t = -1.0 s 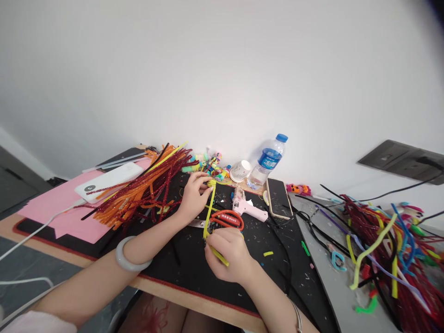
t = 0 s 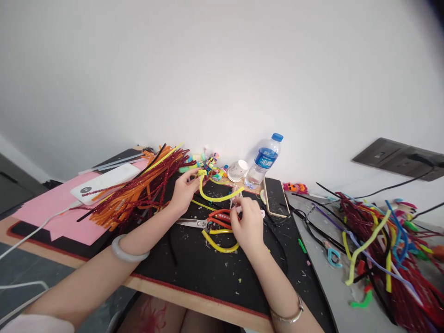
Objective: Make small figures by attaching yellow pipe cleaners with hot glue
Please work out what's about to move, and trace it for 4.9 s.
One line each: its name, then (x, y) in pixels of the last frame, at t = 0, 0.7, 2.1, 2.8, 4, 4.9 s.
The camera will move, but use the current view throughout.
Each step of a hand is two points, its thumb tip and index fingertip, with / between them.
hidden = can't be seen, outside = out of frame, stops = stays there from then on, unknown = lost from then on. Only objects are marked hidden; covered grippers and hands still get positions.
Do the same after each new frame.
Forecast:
yellow pipe cleaner with coiled end: (207, 197) (205, 196) (210, 203) (210, 199) (231, 215) (247, 207)
pink hot glue gun: (239, 205) (241, 203) (243, 204) (244, 203) (237, 198) (237, 193)
left hand: (203, 177)/(202, 169) (214, 188)/(215, 178) (216, 191)/(217, 179) (216, 191)/(216, 179) (218, 193)/(219, 183) (223, 201)/(228, 192)
right hand: (237, 209)/(233, 205) (245, 212)/(247, 200) (236, 208)/(235, 207) (237, 208)/(236, 207) (228, 215)/(234, 205) (240, 203)/(241, 213)

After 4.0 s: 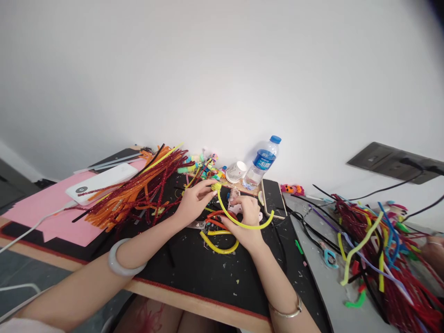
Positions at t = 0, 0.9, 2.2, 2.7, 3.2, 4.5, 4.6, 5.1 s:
yellow pipe cleaner with coiled end: (229, 216) (245, 208) stops
left hand: (216, 194)/(217, 184) (221, 202)/(227, 193) (219, 207)/(231, 196) (220, 204)/(231, 192) (222, 205)/(230, 192) (225, 208)/(227, 194) (225, 209)/(229, 196) (225, 207)/(229, 198)
right hand: (227, 216)/(232, 206) (239, 205)/(240, 214) (234, 206)/(231, 202) (233, 205)/(232, 202) (232, 206)/(229, 197) (234, 205)/(229, 201) stops

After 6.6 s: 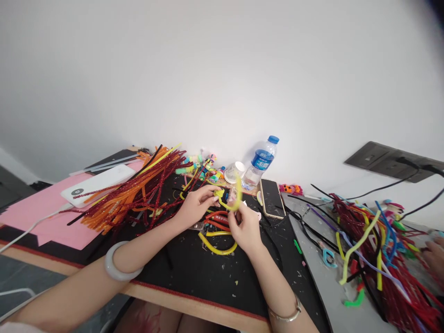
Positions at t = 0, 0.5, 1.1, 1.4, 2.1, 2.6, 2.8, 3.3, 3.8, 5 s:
yellow pipe cleaner with coiled end: (228, 206) (208, 180) (201, 180) (201, 180) (196, 180) (194, 177) (210, 174) (240, 219) (245, 210) (241, 211)
left hand: (217, 198)/(221, 191) (214, 192)/(213, 185) (212, 187)/(209, 181) (211, 188)/(210, 181) (212, 188)/(209, 180) (208, 186)/(207, 179) (210, 189)/(210, 181) (221, 209)/(227, 201) (223, 204)/(224, 197) (220, 207)/(228, 202)
right hand: (233, 213)/(227, 208) (243, 216)/(244, 202) (233, 210)/(232, 205) (231, 210)/(232, 206) (233, 209)/(233, 205) (241, 206)/(241, 198) (247, 212)/(248, 197) (228, 213)/(232, 217) (236, 205)/(237, 216) (231, 210)/(231, 214)

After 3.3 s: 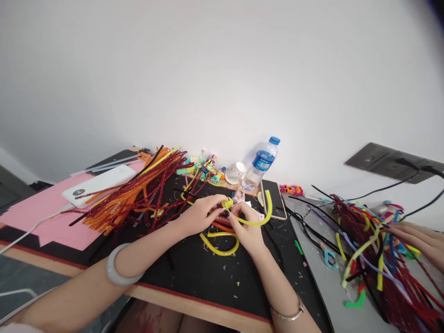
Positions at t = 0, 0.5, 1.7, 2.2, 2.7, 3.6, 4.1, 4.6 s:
yellow pipe cleaner with coiled end: (242, 220) (246, 211) (243, 212) stops
right hand: (230, 214)/(234, 218) (238, 206)/(239, 217) (233, 211)/(233, 215) stops

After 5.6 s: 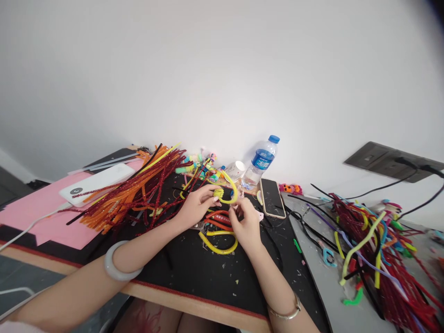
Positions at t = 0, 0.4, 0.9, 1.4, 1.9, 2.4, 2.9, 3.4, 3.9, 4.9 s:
yellow pipe cleaner with coiled end: (228, 201) (208, 179) (203, 173) (203, 173) (202, 174) (199, 173) (200, 170) (228, 200) (236, 205) (236, 206)
left hand: (219, 198)/(222, 189) (215, 192)/(216, 183) (212, 187)/(212, 179) (212, 188)/(214, 180) (212, 188)/(213, 179) (210, 186)/(209, 177) (210, 185)/(208, 177) (218, 197)/(221, 188) (221, 203)/(225, 194) (223, 205)/(226, 198)
right hand: (234, 209)/(230, 205) (244, 213)/(248, 201) (234, 210)/(233, 207) (233, 210)/(234, 208) (234, 208)/(234, 207) (236, 207)/(236, 206) (253, 210)/(250, 195) (233, 209)/(235, 200) (238, 206)/(239, 218) (233, 207)/(232, 208)

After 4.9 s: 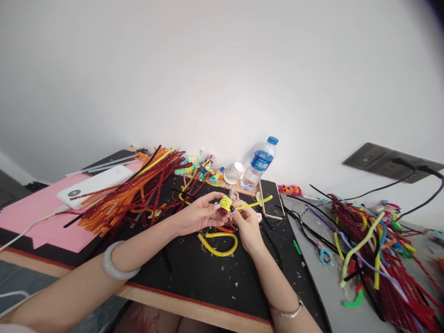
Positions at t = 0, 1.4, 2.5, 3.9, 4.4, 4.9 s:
yellow pipe cleaner with coiled end: (234, 207) (233, 206) (231, 206) (221, 204) (208, 188) (203, 185)
pink hot glue gun: (234, 196) (234, 196) (234, 196) (234, 196) (237, 205) (244, 196)
left hand: (222, 206)/(225, 199) (221, 205)/(225, 195) (224, 210)/(222, 199) (218, 202)/(221, 193) (215, 194)/(215, 183) (213, 191)/(212, 182)
right hand: (231, 208)/(231, 210) (233, 207)/(232, 209) (231, 209)/(231, 209) (229, 215)/(224, 211) (242, 217)/(242, 200) (247, 206)/(248, 196)

